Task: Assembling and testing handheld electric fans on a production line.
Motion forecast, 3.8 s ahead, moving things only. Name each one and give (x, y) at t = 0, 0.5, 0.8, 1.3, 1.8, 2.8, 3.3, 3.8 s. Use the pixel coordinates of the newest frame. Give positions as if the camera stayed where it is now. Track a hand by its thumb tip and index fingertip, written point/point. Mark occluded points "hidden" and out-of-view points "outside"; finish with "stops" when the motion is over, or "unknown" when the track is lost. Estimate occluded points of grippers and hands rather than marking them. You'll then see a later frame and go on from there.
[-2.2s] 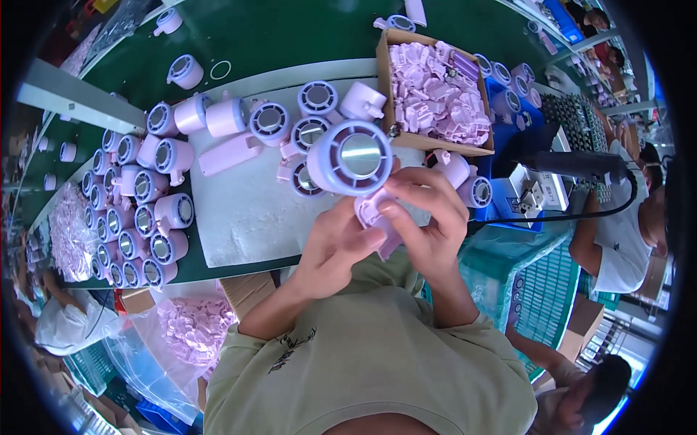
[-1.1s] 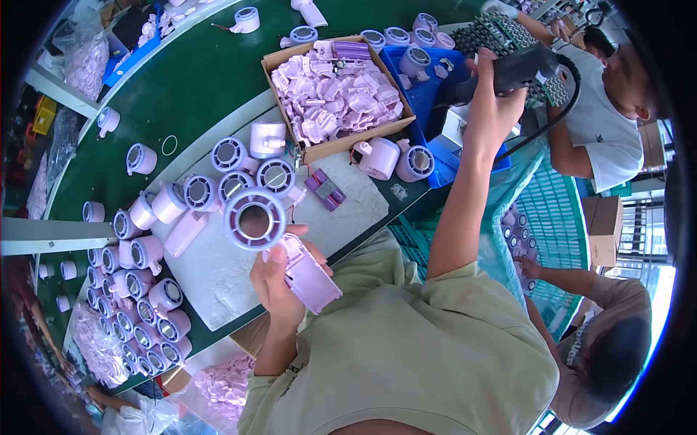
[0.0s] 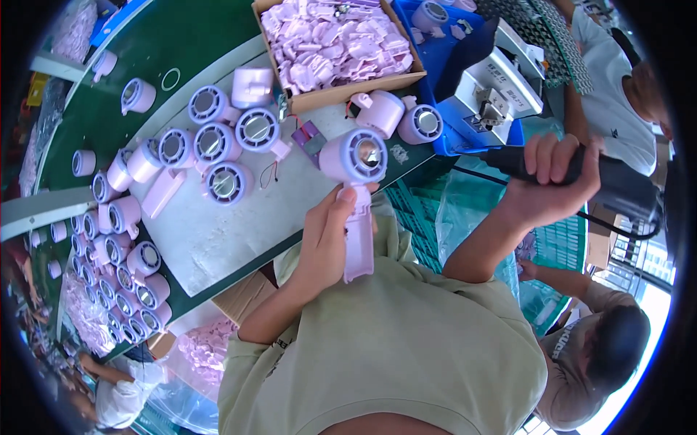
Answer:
pink handheld fan with open handle: (356, 185) (359, 166) (360, 168) (307, 110) outside outside stops
black electric screwdriver: (577, 174) (498, 228) (493, 234) (575, 209) (545, 35) stops
pink and lavender fan head: (138, 96) (138, 96) (138, 96) (138, 96) (138, 96) (138, 96) (138, 96) (116, 68)
left hand: (344, 188)/(372, 191) (356, 163)/(384, 171) (358, 168)/(385, 172) (307, 111)/(331, 127) (224, 4)/(210, 14) (195, 265)/(195, 259) (202, 200)/(187, 189) (180, 210)/(157, 195)
right hand: (592, 150)/(582, 132) (569, 216)/(569, 170) (561, 223)/(559, 174) (619, 232)/(621, 195) (530, 140)/(568, 150) outside outside (220, 41)/(195, 29)

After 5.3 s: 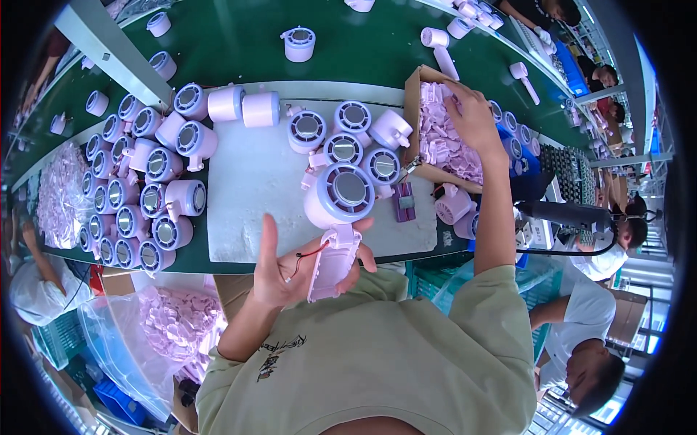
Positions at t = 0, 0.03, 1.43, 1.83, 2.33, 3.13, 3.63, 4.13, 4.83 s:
black electric screwdriver: (564, 214) (564, 214) (564, 214) (564, 214) (564, 214) (572, 294) (569, 280) (536, 280) (531, 277)
pink and lavender fan head: (341, 196) (339, 197) (349, 199) (353, 246) (315, 214) (392, 230) (406, 235) (442, 213) (444, 210)
pink handle shell: (333, 264) (332, 266) (364, 269) (364, 260) (364, 249) (379, 291) (387, 294) (422, 275) (428, 278)
left hand: (292, 233)/(367, 218) (292, 224)/(368, 216) (375, 251)/(381, 211) (379, 278)/(397, 231) (350, 236)/(354, 221) (378, 254)/(385, 264) (395, 260)/(396, 272) (431, 235)/(436, 250) (438, 237)/(440, 250)
right hand: (451, 99)/(453, 82) (450, 99)/(452, 83) (373, 250)/(384, 238) (363, 269)/(353, 268) (396, 222)/(419, 188) (583, 282)/(586, 277) (577, 257)/(575, 252) (568, 298)/(562, 277) (561, 300)/(551, 280)

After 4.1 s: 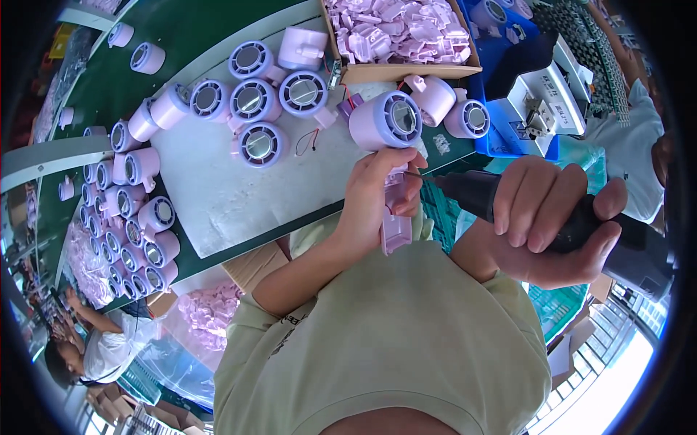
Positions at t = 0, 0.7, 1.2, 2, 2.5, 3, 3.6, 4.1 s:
black electric screwdriver: (561, 217) (545, 221) (618, 188) (597, 76) stops
pink and lavender fan head: (387, 122) (372, 119) outside outside stops
pink handle shell: (396, 212) (387, 220) (277, 49) outside stops
pink handle shell with purple batteries: outside outside outside outside outside (204, 129) (245, 185) (262, 223)
pink and lavender fan head: outside outside outside outside outside outside outside (319, 83)
left hand: (404, 151)/(420, 168) (406, 152)/(421, 168) outside/(324, 19) outside outside (192, 135)/(222, 74) (254, 204)/(248, 125) (280, 241)/(281, 155)
right hand: (621, 245)/(610, 210) (610, 255)/(590, 220) (615, 175)/(611, 151) outside outside outside outside (273, 148)/(186, 152)

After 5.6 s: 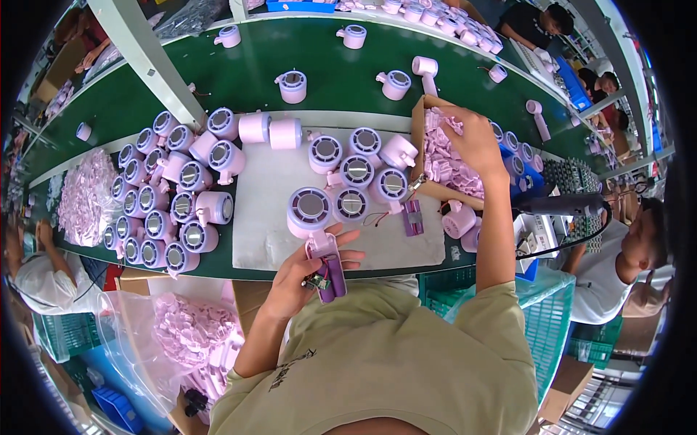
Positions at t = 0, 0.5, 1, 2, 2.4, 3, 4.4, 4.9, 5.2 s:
black electric screwdriver: (559, 204) (559, 204) (559, 204) (559, 204) (559, 204) (559, 204) (565, 226) (577, 269) (570, 284)
pink handle shell with purple batteries: (328, 268) (336, 243) (364, 229) (358, 253) (353, 259) (347, 268) (383, 269) (418, 294) (424, 292)
pink and lavender fan head: (309, 211) (314, 183) (328, 166) (352, 182) (352, 186) (351, 198) (381, 203) (436, 240) (439, 239)
small pink plastic cover: hidden (457, 134) (348, 198) (365, 221) (357, 226) (348, 240) (382, 240) (428, 272) (435, 270)
left hand: (320, 264)/(340, 225) (333, 239)/(347, 196) (358, 214)/(361, 181) (353, 240)/(377, 223) (350, 244)/(375, 227) (347, 257)/(369, 237) (368, 231)/(402, 232) (423, 259)/(439, 270) (432, 257)/(445, 265)
right hand: (446, 124)/(444, 113) (454, 140)/(459, 130) (368, 212)/(360, 192) (378, 230)/(368, 207) (371, 239)/(368, 220) (366, 248)/(357, 236) (568, 199)/(575, 197) (583, 246)/(578, 243) (590, 272)/(580, 261)

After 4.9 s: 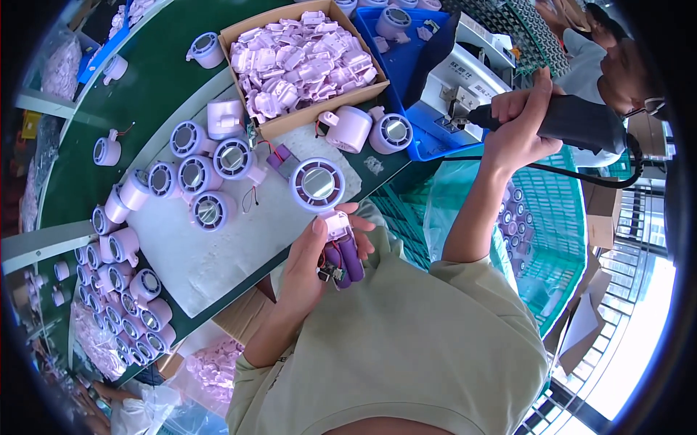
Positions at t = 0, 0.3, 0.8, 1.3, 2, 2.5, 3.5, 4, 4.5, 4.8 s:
black electric screwdriver: (553, 120) (552, 155) (447, 232) (442, 236) (522, 180) (488, 39) stops
pink handle shell with purple batteries: (342, 252) (350, 244) (355, 227) (351, 233) (300, 220) (183, 48) (205, 48) (193, 49) stops
pink and lavender fan head: (317, 185) (322, 178) (306, 161) (302, 160) (262, 133) (177, 12) (194, 15) (185, 22) stops
small pink plastic cover: (335, 224) (343, 215) (337, 191) (329, 193) (288, 177) hidden hidden hidden hidden hidden
pink and lavender fan head: (103, 141) (103, 141) (103, 141) (103, 141) (103, 141) (103, 141) outside outside (100, 110) (150, 247)
pink and lavender fan head: (206, 50) (206, 50) (206, 50) (206, 50) (206, 50) (206, 50) (206, 50) (305, 11) (184, 78) (206, 188)
left hand: (313, 219)/(353, 208) (324, 208)/(358, 197) (314, 186)/(353, 170) (313, 189)/(348, 177) (264, 165)/(323, 153) (183, 20)/(198, 24) (203, 16)/(212, 27) (166, 44)/(165, 50) (172, 317)/(169, 304) (222, 370)/(229, 367)
right hand: (546, 81)/(536, 77) (578, 123)/(552, 110) (553, 262)/(503, 228) (551, 258)/(497, 233) (601, 191)/(580, 152) (513, 116)/(554, 116) outside outside (98, 110)/(88, 88) (163, 249)/(140, 244)

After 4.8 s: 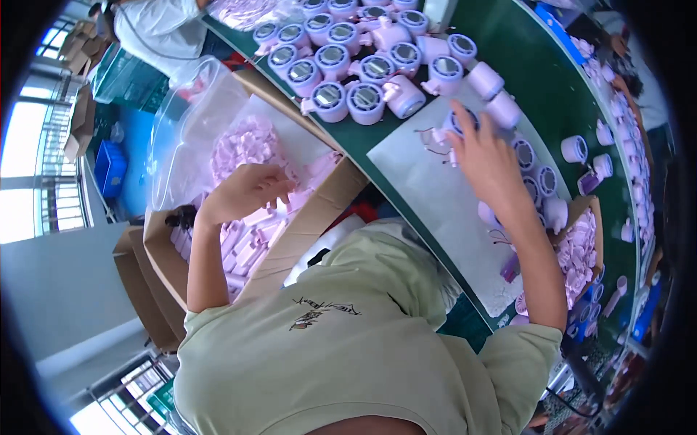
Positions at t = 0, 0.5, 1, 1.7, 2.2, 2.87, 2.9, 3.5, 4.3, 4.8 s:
pink and lavender fan head: (460, 123) (431, 134) (425, 135) (428, 134) (435, 130) (460, 130) (457, 133) (465, 132) (530, 267) (492, 247)
pink and lavender fan head: (462, 154) (411, 171) (390, 175) (402, 173) (411, 164) (455, 164) (451, 168) (463, 168) (539, 302) (500, 281)
bunch of pink handle shells: hidden hidden hidden (270, 225) (279, 228) (270, 215) (267, 217) (274, 222) (464, 127) (481, 136)
left hand: (290, 184)/(288, 188) (270, 237)/(251, 214) (244, 200)/(228, 198) (280, 236)/(267, 206) (282, 250)/(270, 225) (268, 237)/(258, 206) (267, 236)/(257, 205) (280, 245)/(263, 191) (487, 128)/(479, 93) (445, 212)/(451, 205)
right hand: (455, 138)/(456, 107) (474, 126)/(474, 97) (477, 130)/(477, 101) (477, 128)/(478, 99) (474, 131)/(476, 100) (468, 134)/(471, 102) (469, 134)/(472, 103) (468, 130)/(476, 98) (517, 278)/(551, 259) (480, 259)/(512, 238)

